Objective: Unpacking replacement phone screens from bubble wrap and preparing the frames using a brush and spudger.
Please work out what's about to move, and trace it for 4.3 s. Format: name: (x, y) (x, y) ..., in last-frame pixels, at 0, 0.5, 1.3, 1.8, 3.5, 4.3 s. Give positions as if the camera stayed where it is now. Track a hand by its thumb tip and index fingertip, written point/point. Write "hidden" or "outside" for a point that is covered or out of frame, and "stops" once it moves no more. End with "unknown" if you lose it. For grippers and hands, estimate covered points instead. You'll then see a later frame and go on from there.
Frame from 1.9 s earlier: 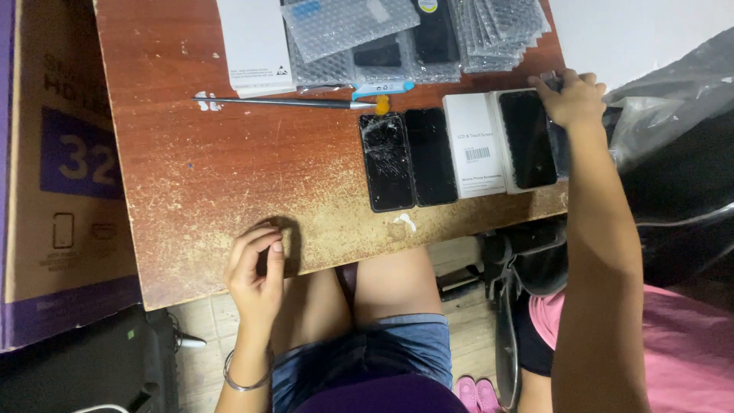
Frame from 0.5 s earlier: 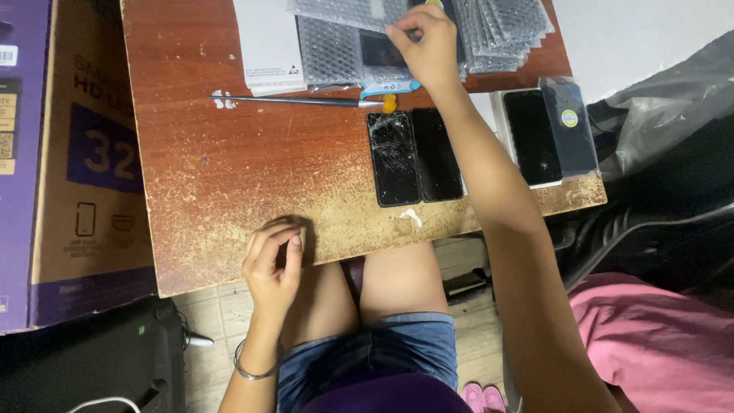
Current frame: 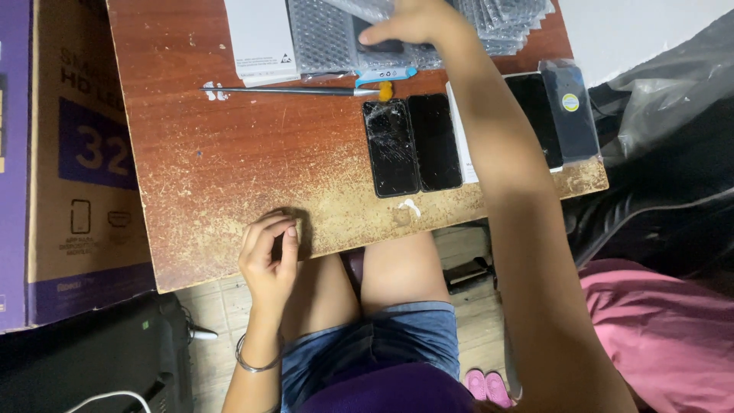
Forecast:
bubble wrap pouch with barcode label: (361, 7) (321, 214) (294, 221) (284, 273) (297, 304) (320, 296)
cracked black phone screen: (391, 148) (391, 148) (391, 148) (378, 160) (359, 163) (321, 292)
left hand: (290, 228)/(294, 225) (379, 247)/(292, 161) (308, 253)/(289, 181) (307, 271)/(262, 222) (267, 318)/(365, 272) (309, 317)/(350, 260)
right hand: (362, 39)/(386, 18) (348, 248)/(343, 166) (359, 215)/(360, 136) (373, 199)/(374, 99) (378, 113)/(381, 50) (328, 266)/(316, 264)

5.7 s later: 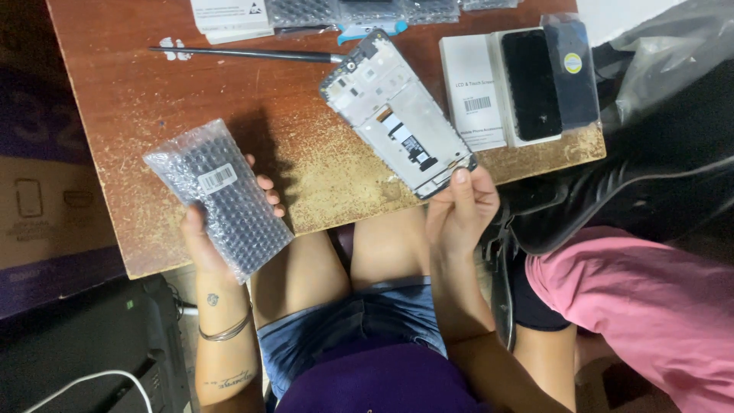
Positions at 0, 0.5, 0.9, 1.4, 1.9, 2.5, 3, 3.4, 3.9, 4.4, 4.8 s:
black phone screen with metal frame and flex cable: (397, 115) (377, 138) (377, 141) (374, 144) (376, 152) (374, 150) (375, 144) (374, 145) (369, 147) (358, 159) (355, 160)
right hand: (461, 170)/(460, 164) (449, 191)/(445, 163) (451, 198)/(448, 160) (446, 208)/(444, 174) (447, 212)/(443, 182) (446, 211)/(444, 175) (446, 206)/(445, 169) (445, 209)/(446, 172) (440, 215)/(442, 177) (433, 224)/(429, 197) (432, 223)/(428, 197)

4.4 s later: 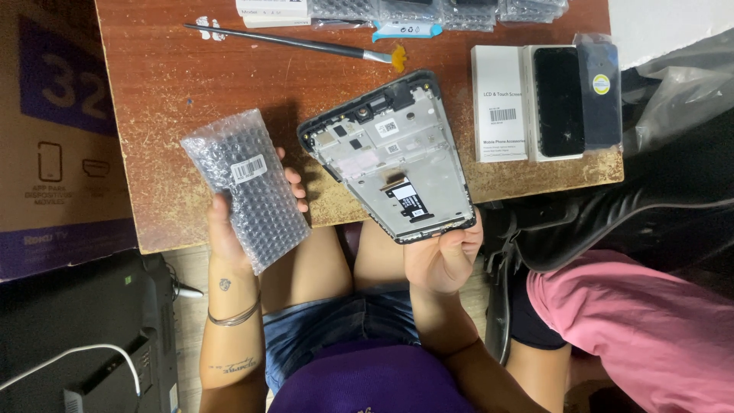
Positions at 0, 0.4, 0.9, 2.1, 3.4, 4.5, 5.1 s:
black phone screen with metal frame and flex cable: (392, 156) (388, 157) (374, 142) (344, 145) (383, 174) (479, 66) (470, 97)
left hand: (215, 200)/(282, 154) (215, 201)/(283, 154) (215, 200)/(283, 154) (215, 223)/(284, 161) (216, 222)/(284, 163) (223, 212)/(290, 157) (220, 213)/(291, 158)
right hand: (457, 229)/(456, 202) (456, 229)/(454, 202) (448, 218)/(445, 191) (425, 218)/(422, 194) (443, 231)/(421, 189) (473, 125)/(469, 109) (438, 162)/(446, 144)

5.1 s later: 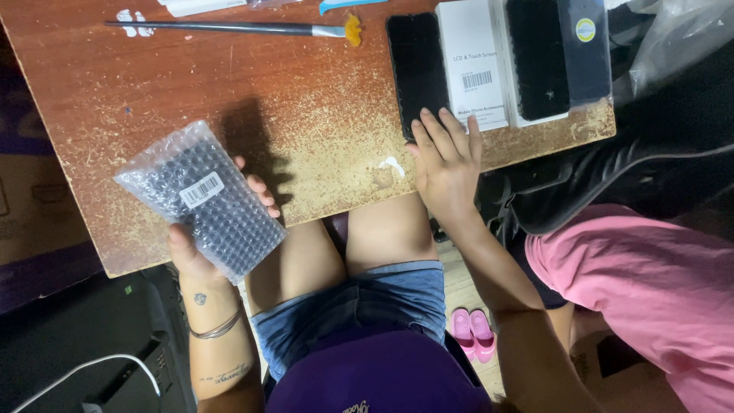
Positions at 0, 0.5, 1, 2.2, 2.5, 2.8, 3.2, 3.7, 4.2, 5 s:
bubble wrap pouch with barcode label: (204, 202) (203, 204) (233, 187) (382, 109) (388, 108) (404, 99) (414, 84) stops
white-backed phone screen with green tab: hidden hidden hidden hidden hidden hidden hidden outside outside (263, 12)
left hand: (164, 239)/(243, 162) (164, 238)/(242, 163) (188, 206)/(277, 153) (355, 105)/(361, 81) (362, 102)/(369, 77) (385, 88)/(380, 57) (405, 89)/(378, 66) (360, 73)/(349, 70) (230, 18)/(249, 55) (214, 36)/(275, 29)
right hand: (407, 144)/(413, 124) (428, 154)/(449, 131) (434, 156)/(446, 137) (382, 195)/(423, 155) (385, 191)/(424, 153) (402, 177)/(438, 139) (423, 148)/(450, 111) (419, 127)/(444, 81) outside outside

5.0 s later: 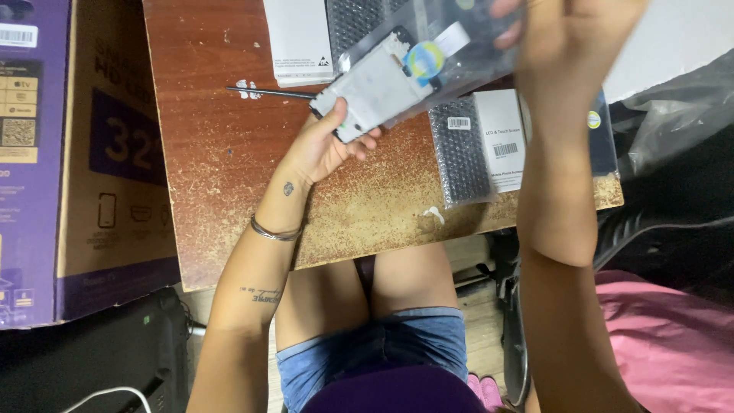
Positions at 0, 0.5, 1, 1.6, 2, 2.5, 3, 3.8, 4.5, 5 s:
white-backed phone screen with green tab: (373, 87) (228, 46) (221, 64) (266, 102) (290, 94) (302, 88) (329, 97) (307, 96) stops
clear plastic sleeve with round sticker: (442, 60) (456, 70) (345, 132) (312, 195) stops
black brush with yellow bristles: (292, 95) (292, 95) (292, 95) (292, 95) (342, 81) (426, 94) (407, 146) (367, 134) (365, 130) (364, 129)
glossy black phone screen: (561, 137) (561, 137) (561, 137) (561, 137) (561, 137) (561, 137) (561, 137) (561, 130) (591, 126) (590, 131)
left hand: (338, 100)/(373, 99) (247, 74)/(234, 48) (255, 70)/(223, 50) (210, 64)/(224, 68) (234, 60)/(299, 47) (262, 62)/(303, 50) (329, 73)/(343, 69) (301, 70)/(309, 70) (303, 69)/(310, 76) (304, 71)/(310, 78)
right hand: outside/(507, 3) (546, 62)/(554, 52) (385, 165)/(415, 136) (335, 163)/(341, 155) (355, 132)/(359, 109) (401, 93)/(409, 85) (376, 119)/(385, 108) (547, 162)/(605, 144) (597, 158)/(621, 154) (589, 158)/(610, 155)

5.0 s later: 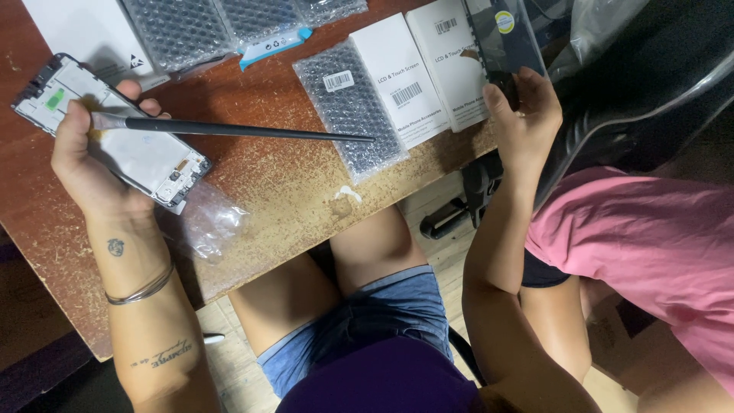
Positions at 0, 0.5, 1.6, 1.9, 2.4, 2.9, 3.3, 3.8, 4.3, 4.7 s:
white-backed phone screen with green tab: (111, 133) (115, 132) (110, 134) (113, 132) (118, 132) (115, 133) (116, 132) (115, 136) (115, 139) (127, 147)
black brush with yellow bristles: (232, 130) (233, 129) (235, 128) (235, 130) (234, 131) (232, 131) (232, 131) (232, 133) (235, 138) (226, 159)
glossy black phone screen: (491, 48) (473, 55) (463, 60) stops
dark phone screen in stickered plastic sleeve: (514, 32) (514, 32) (509, 30) (513, 24) (529, 21) (580, 30) (598, 30) (535, 26) (493, 35) (456, 53)
left hand: (80, 106)/(97, 110) (83, 104)/(101, 105) (77, 107)/(103, 92) (81, 108)/(101, 100) (86, 106)/(105, 104) (82, 105)/(102, 109) (85, 105)/(103, 112) (86, 108)/(101, 112) (87, 112)/(106, 89) (103, 121)/(134, 98)
right hand: (489, 87)/(518, 73) (469, 91)/(504, 75) (512, 70)/(521, 61) (502, 68)/(533, 51) (535, 53)/(548, 50) (602, 37)/(580, 22) (639, 36)/(593, 12) (528, 61)/(548, 53) (506, 68)/(515, 60) (330, 195)/(335, 156)

